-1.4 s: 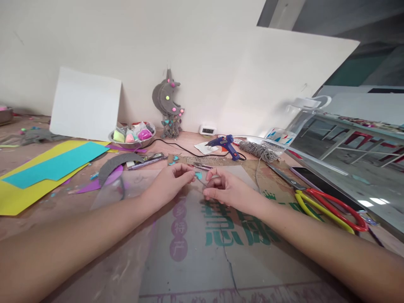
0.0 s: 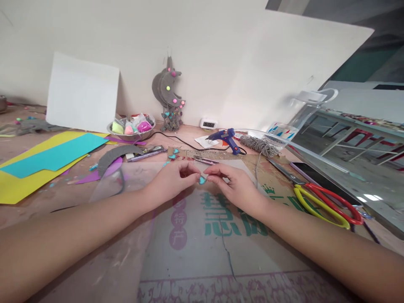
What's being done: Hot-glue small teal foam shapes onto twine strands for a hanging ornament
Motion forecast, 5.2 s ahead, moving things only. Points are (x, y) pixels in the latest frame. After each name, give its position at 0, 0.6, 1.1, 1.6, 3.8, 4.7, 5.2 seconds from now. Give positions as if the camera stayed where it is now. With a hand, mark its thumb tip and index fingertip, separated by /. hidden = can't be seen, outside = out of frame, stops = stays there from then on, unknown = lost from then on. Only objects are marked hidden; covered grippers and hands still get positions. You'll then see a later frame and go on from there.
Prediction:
twine strand with teal foam shape: (202, 180) (203, 184) (204, 181) (207, 175) (200, 181) (201, 181) (197, 173)
left hand: (200, 176)/(200, 181) (201, 177)/(207, 181) (204, 175)/(202, 182) (203, 181)/(203, 187) (201, 173)/(198, 182) (201, 174)/(197, 182) (198, 166)/(194, 174)
right hand: (211, 176)/(203, 176) (205, 176)/(206, 186) (206, 176)/(206, 183) (210, 171)/(213, 180) unknown

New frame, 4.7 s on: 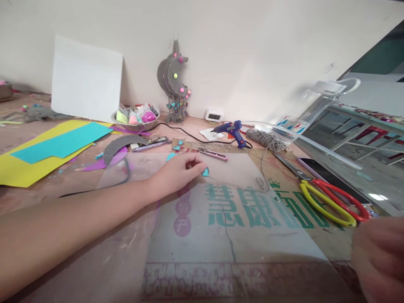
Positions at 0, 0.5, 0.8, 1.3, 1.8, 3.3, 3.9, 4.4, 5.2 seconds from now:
twine strand with teal foam shape: (206, 172) (201, 164) (201, 165) (202, 167) (202, 170) (207, 163) (202, 164) (202, 165) (207, 162)
left hand: (206, 165)/(201, 173) (203, 157)/(198, 165) (202, 157)/(197, 165) (201, 160)/(199, 167) (203, 163)/(201, 169) (194, 150)/(194, 161) (203, 159)/(199, 167) (203, 160)/(201, 167) (207, 168)/(207, 170)

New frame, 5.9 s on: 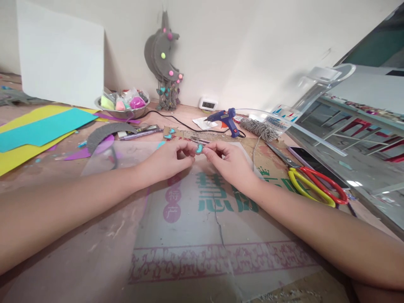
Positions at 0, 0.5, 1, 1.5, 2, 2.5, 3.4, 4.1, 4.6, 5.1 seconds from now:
blue hot glue gun: (227, 117) (227, 117) (227, 117) (227, 117) (226, 115) (226, 116) (239, 150) (236, 154) stops
left hand: (193, 160)/(198, 159) (197, 147)/(195, 153) (195, 151)/(192, 156) (195, 150)/(192, 154) (197, 150)/(193, 155) (196, 151)/(193, 156) (192, 150)/(188, 153) stops
right hand: (204, 149)/(203, 156) (201, 152)/(201, 158) (205, 148)/(208, 153) (225, 135)/(230, 140) (224, 127)/(228, 120) (221, 124)/(222, 121) (230, 158)/(235, 167) (226, 161)/(230, 163) stops

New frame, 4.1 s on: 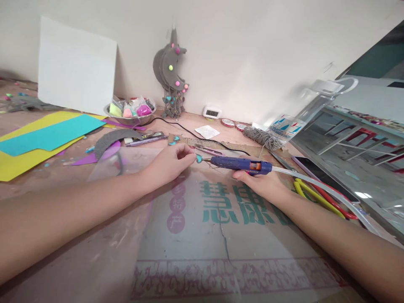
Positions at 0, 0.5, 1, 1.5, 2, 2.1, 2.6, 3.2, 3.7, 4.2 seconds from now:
blue hot glue gun: (241, 164) (241, 165) (241, 164) (241, 164) (241, 164) (241, 164) (241, 164) (260, 129) (224, 123) (226, 125)
right hand: (230, 171)/(234, 172) (230, 171)/(235, 172) (231, 172)/(236, 172) (231, 171)/(236, 173) (231, 172)/(233, 170) (231, 172)/(233, 170) (230, 171)/(234, 169) (249, 134)/(243, 148) (219, 130)/(223, 132) (226, 134)/(228, 132)

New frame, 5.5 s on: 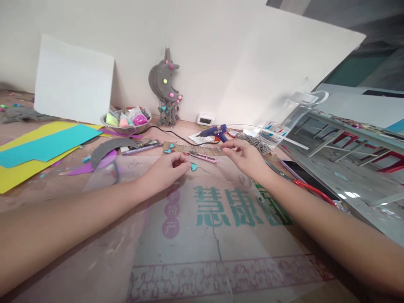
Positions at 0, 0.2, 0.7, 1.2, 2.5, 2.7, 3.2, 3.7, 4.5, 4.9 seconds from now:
twine strand with teal foam shape: (194, 167) (194, 167) (195, 173) (197, 178) (198, 171) (198, 173) (198, 175) (197, 174) (195, 168) (195, 167)
left hand: (193, 165)/(188, 169) (194, 164)/(187, 169) (192, 171)/(190, 175) (192, 175)/(190, 180) (194, 170)/(192, 174) (194, 171)/(192, 176) (195, 173)/(192, 177) (195, 173)/(193, 177) (195, 167)/(190, 170) (195, 166)/(190, 170)
right hand: (223, 149)/(220, 147) (206, 169)/(201, 154) (206, 174)/(202, 177) (205, 172)/(204, 175) (204, 176)/(203, 183) (204, 173)/(200, 174) (203, 173)/(201, 177) (206, 169)/(202, 180) (212, 164)/(214, 174) (207, 173)/(208, 174)

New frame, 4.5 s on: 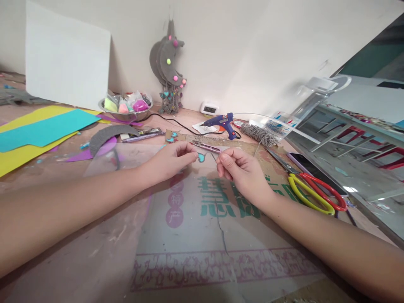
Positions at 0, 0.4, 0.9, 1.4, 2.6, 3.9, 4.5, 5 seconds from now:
right hand: (220, 154)/(220, 164) (213, 163)/(215, 164) (216, 170)/(212, 170) (216, 156)/(213, 149) (214, 162)/(208, 170) (210, 164)/(214, 168) (220, 160)/(218, 160) (209, 164)/(206, 168)

